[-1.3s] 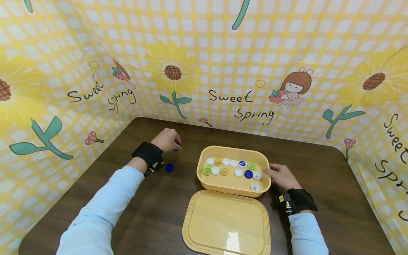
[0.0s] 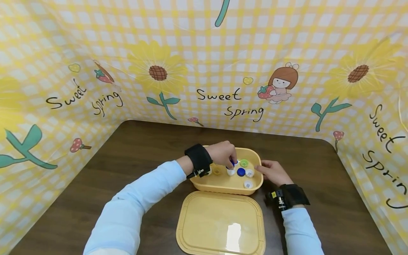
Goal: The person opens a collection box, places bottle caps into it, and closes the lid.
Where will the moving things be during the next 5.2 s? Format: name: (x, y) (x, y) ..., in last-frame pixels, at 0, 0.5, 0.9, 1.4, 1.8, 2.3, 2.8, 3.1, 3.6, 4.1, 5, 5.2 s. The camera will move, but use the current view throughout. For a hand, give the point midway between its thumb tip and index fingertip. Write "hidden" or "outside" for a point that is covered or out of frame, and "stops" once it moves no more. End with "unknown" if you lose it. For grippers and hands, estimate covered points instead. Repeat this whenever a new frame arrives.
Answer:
blue bottle cap: (233, 163) (237, 172) hidden hidden hidden hidden (239, 183) stops
left hand: (227, 167) (231, 177) (233, 183) (233, 184) (235, 185) (235, 184) (229, 169) (207, 157) (166, 158) (156, 164) (158, 170) (158, 170)

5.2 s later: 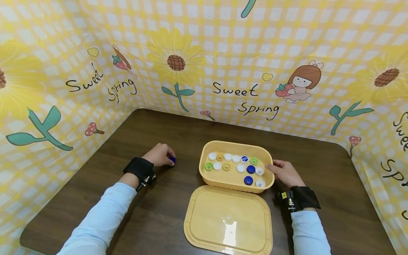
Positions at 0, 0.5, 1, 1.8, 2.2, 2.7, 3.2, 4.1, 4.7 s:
blue bottle cap: (173, 160) (189, 148) (215, 148) (239, 161) (241, 167) (242, 175) (241, 176) (238, 175) (238, 175)
left hand: (169, 161) (186, 150) (212, 151) (235, 164) (236, 170) (236, 178) (234, 179) (236, 167) (208, 151)

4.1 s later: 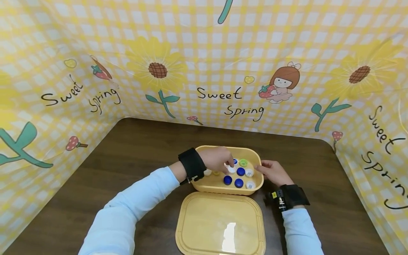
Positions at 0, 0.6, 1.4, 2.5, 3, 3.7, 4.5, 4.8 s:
left hand: (225, 170) (196, 156) (187, 160) (181, 153) (174, 168) (175, 212) (174, 215) (172, 209)
right hand: (248, 164) (249, 164) (249, 163) (259, 157) (263, 181) (255, 228) (257, 234) (262, 228)

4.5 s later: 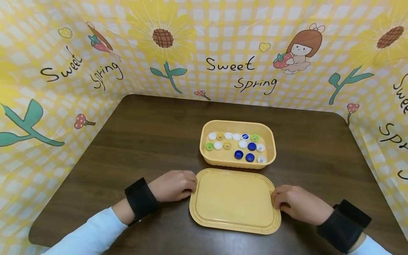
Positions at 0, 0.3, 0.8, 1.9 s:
yellow plastic box lid: (235, 200) (238, 196) (244, 154) (238, 141)
left hand: (188, 192) (186, 186) (191, 155) (196, 138)
right hand: (270, 208) (276, 203) (279, 156) (266, 141)

